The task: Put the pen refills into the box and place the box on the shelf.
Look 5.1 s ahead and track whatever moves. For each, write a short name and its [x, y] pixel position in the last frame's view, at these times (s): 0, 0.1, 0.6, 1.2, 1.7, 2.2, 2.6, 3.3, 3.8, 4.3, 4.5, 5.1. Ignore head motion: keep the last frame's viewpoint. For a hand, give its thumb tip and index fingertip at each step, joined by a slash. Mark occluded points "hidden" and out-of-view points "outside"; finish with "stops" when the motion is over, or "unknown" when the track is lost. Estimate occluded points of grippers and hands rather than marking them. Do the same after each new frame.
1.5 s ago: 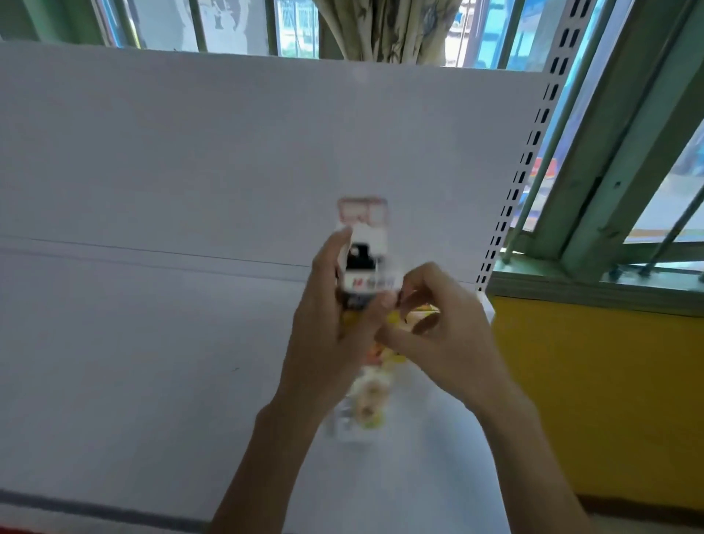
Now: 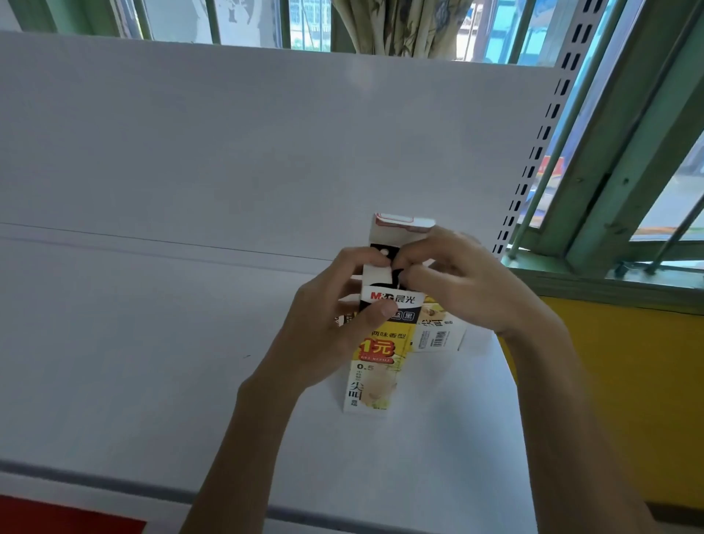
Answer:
yellow and white pen refill box: [381, 339] [381, 337] [377, 334] [378, 331] [375, 331] [373, 331] [370, 330] [396, 357] [395, 341] [392, 337] [420, 356] [420, 356]
yellow and white pen refill box: hidden hidden [434, 294] [434, 294] [434, 294] [434, 294] [434, 294] [434, 294] [434, 294] [429, 283] [436, 271] [388, 328]
left hand: [401, 296]/[395, 260] [405, 295]/[397, 250] [397, 295]/[382, 255] [400, 291]/[376, 227] [390, 288]/[375, 242] [387, 283]/[374, 252] [369, 285]/[351, 269] [345, 333]/[328, 319] [334, 300]/[343, 292] [354, 309]/[325, 274] [340, 290]/[317, 260] [399, 306]/[346, 232]
right hand: [393, 268]/[390, 286] [401, 272]/[386, 286] [410, 253]/[393, 250] [394, 259]/[408, 201] [391, 261]/[385, 238] [388, 277]/[371, 257] [367, 370]/[360, 305] [422, 337]/[438, 322] [440, 310]/[450, 325] [459, 311]/[464, 275] [464, 302]/[478, 267] [378, 347]/[409, 287]

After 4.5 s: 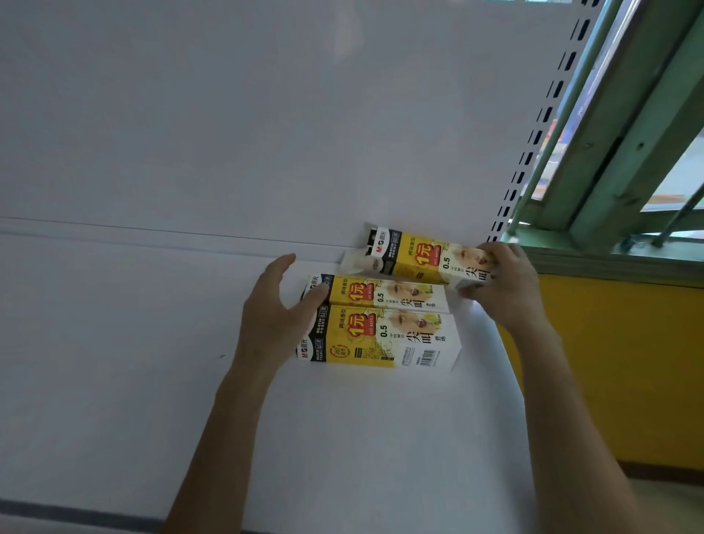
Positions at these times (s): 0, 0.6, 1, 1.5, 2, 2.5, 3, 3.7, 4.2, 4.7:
yellow and white pen refill box: [429, 258] [348, 391] outside outside outside [307, 525] [278, 516] [266, 495] [290, 422] [361, 415]
left hand: [321, 281]/[295, 247] [381, 316]/[312, 223] [383, 403]/[354, 278] [371, 367]/[348, 290] [345, 326]/[343, 285] [354, 321]/[371, 285] [337, 309]/[340, 267] [334, 305]/[312, 264] [302, 273]/[290, 275] [299, 350]/[273, 340]
right hand: [460, 287]/[475, 248] [355, 369]/[394, 288] [340, 351]/[344, 337] [374, 337]/[372, 288] [369, 303]/[370, 288] [364, 315]/[360, 234] [356, 285]/[335, 268] [351, 289]/[329, 281] [303, 402]/[345, 271] [402, 419]/[420, 314]

